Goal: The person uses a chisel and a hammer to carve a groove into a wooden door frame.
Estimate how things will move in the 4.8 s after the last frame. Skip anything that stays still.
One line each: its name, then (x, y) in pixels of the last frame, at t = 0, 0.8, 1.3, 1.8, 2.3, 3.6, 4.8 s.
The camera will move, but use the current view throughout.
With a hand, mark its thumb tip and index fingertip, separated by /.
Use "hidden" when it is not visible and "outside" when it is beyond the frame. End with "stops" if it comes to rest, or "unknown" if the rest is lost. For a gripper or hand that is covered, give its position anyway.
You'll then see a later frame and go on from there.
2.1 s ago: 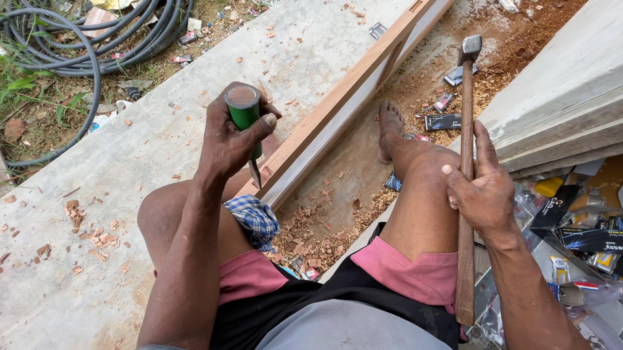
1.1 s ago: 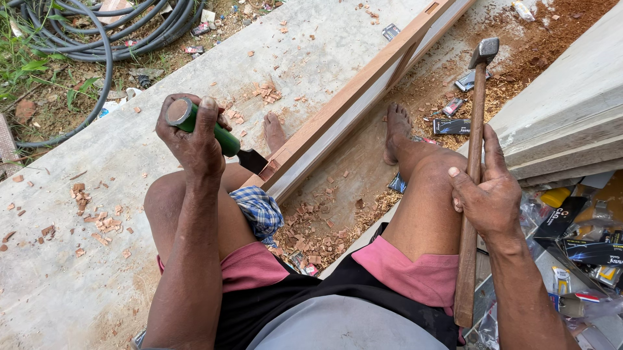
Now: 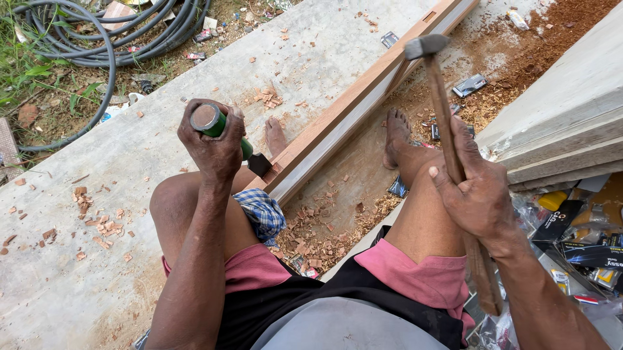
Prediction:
green-handled chisel: (232, 141) (251, 140) (227, 129) (233, 133) (229, 131) (273, 149) (288, 119)
wooden-handled hammer: (455, 165) (344, 147) (434, 156) (444, 171) (438, 172) (385, 153) (477, 202)
left hand: (235, 108)/(224, 112) (263, 110)/(251, 102) (225, 95)/(213, 97) (236, 100)/(225, 102) (226, 96)/(216, 99) (291, 128)/(281, 119) (315, 102)/(291, 84)
right hand: (432, 169)/(462, 112) (351, 162)/(310, 120) (432, 176)/(430, 122) (437, 188)/(446, 140) (435, 190)/(440, 143) (389, 179)/(375, 126) (456, 201)/(482, 157)

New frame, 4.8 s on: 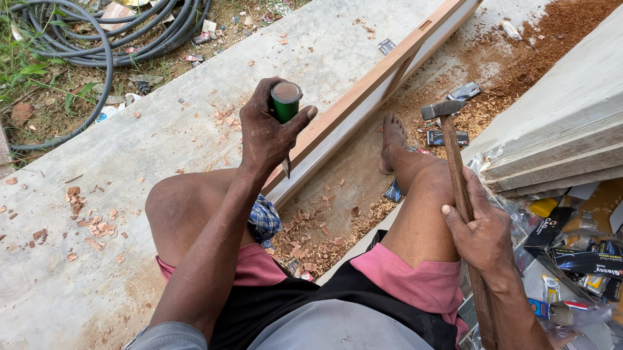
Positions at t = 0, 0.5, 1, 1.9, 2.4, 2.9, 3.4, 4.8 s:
wooden-handled hammer: (465, 209) (463, 209) (462, 211) (383, 148) (399, 141) (415, 142) (443, 122) (386, 165)
left hand: (313, 109)/(290, 91) (316, 99)/(295, 87) (305, 91)/(286, 83) (317, 95)/(307, 80) (323, 98)/(312, 87) (327, 105)/(317, 97) (327, 105)/(317, 98) (318, 111)/(308, 104)
right hand: (445, 208)/(470, 166) (444, 211)/(468, 170) (443, 213)/(468, 172) (375, 158)/(364, 100) (387, 153)/(374, 98) (402, 131)/(415, 69) (420, 109)/(442, 56) (375, 172)/(376, 120)

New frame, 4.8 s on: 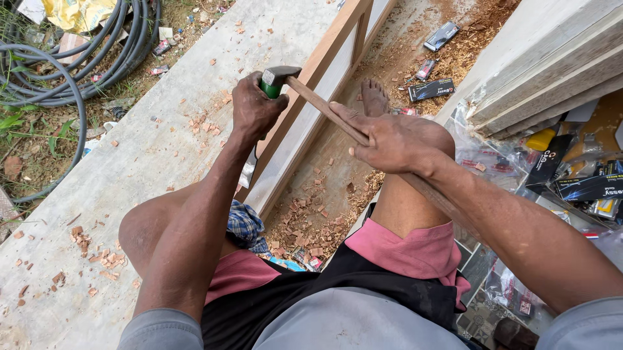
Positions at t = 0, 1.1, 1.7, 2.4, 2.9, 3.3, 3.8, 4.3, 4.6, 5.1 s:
green-handled chisel: (260, 128) (246, 114) (255, 111) (261, 100) (265, 103) (269, 101) (275, 103) (270, 102) (273, 106) (273, 108)
wooden-handled hammer: (362, 138) (433, 159) (433, 158) (435, 25) (429, 27) (476, 19) (449, 29) (417, 56) (440, 49) (420, 60)
left hand: (284, 97)/(272, 92) (264, 80)/(249, 77) (283, 80)/(266, 79) (283, 67)/(271, 63) (290, 72)/(277, 65) (295, 73)/(284, 65) (300, 72)/(289, 65) (298, 70)/(285, 65) (298, 77)/(287, 71) (298, 78)/(288, 71)
right hand: (353, 148)/(341, 94) (413, 159)/(434, 105) (412, 160)/(432, 107) (370, 73)/outside (376, 64)/outside outside (409, 35)/outside (372, 81)/(374, 45) (399, 59)/outside (395, 58)/outside

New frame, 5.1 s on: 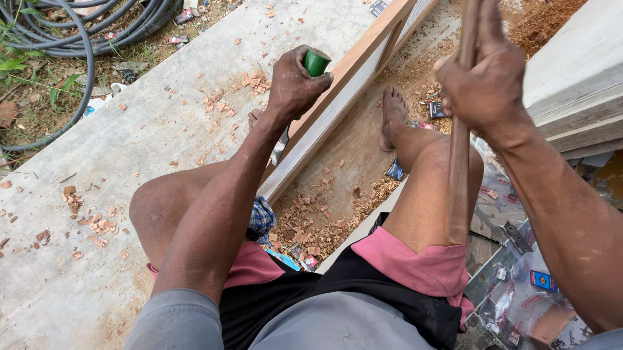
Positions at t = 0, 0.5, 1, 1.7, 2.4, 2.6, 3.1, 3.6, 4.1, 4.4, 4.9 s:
green-handled chisel: (297, 103) (295, 105) (294, 107) (263, 104) (204, 110) (201, 126) (196, 133) (198, 135) (188, 128) (183, 134) (192, 135)
wooden-handled hammer: (464, 83) (423, 137) (408, 151) (460, 139) (473, 168) (475, 164) stops
left hand: (328, 77)/(319, 68) (327, 82)/(321, 72) (324, 87)/(316, 77) (282, 59)/(269, 61) (218, 78)/(197, 80) (211, 84)/(189, 87) (196, 95)/(176, 92) (215, 105)/(185, 87) (198, 115)/(180, 98) (188, 107)/(178, 107) (192, 110)/(183, 105)
right hand: (439, 76)/(465, 1) (416, 113)/(428, 40) (391, 139)/(392, 75) (438, 135)/(464, 73) (451, 167)/(490, 116) stops

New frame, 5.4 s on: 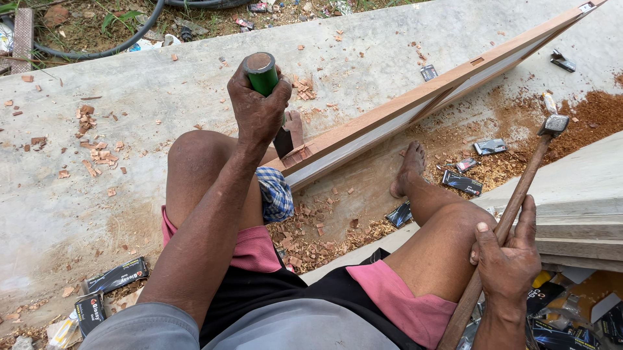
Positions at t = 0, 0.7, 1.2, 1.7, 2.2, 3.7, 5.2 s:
green-handled chisel: (272, 102) (281, 102) (277, 104) (286, 106) (287, 109) (303, 114) (294, 105)
wooden-handled hammer: (501, 233) (501, 231) (502, 232) (501, 231) (493, 231) (412, 162) (476, 241)
left hand: (287, 81)/(281, 74) (295, 83)/(287, 74) (291, 85)/(283, 77) (304, 90)/(294, 80) (307, 93)/(297, 84) (326, 99)/(320, 84) (310, 83)/(303, 83)
right hand: (481, 227)/(529, 201) (481, 225)/(530, 198) (481, 225)/(530, 199) (481, 224)/(530, 197) (474, 217)/(521, 185) (407, 182)/(392, 126) (459, 239)/(484, 202)

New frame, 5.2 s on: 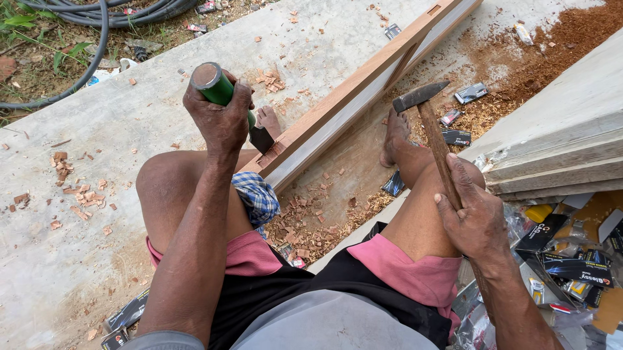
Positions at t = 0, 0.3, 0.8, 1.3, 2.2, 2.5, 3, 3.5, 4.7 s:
green-handled chisel: (234, 107) (248, 108) (250, 107) (260, 112) (291, 103) (299, 97) (295, 97) (301, 100) (309, 106)
wooden-handled hammer: (453, 194) (446, 151) (344, 107) (417, 163) (465, 204) (480, 218) (497, 229) (410, 143) (466, 107)
left hand: (243, 80)/(235, 82) (261, 82)/(249, 82) (263, 83)/(247, 77) (284, 95)/(272, 95) (314, 91)/(301, 72) (327, 80)/(322, 71) (320, 77)/(312, 67) (332, 74)/(324, 55) (338, 89)/(332, 76)
right hand: (437, 196)/(451, 153) (428, 163)/(447, 107) (344, 134)/(327, 73) (408, 178)/(409, 124) (448, 204)/(475, 165) (461, 214)/(491, 177) (478, 225)/(510, 188) (419, 119)/(435, 54) (433, 96)/(454, 47)

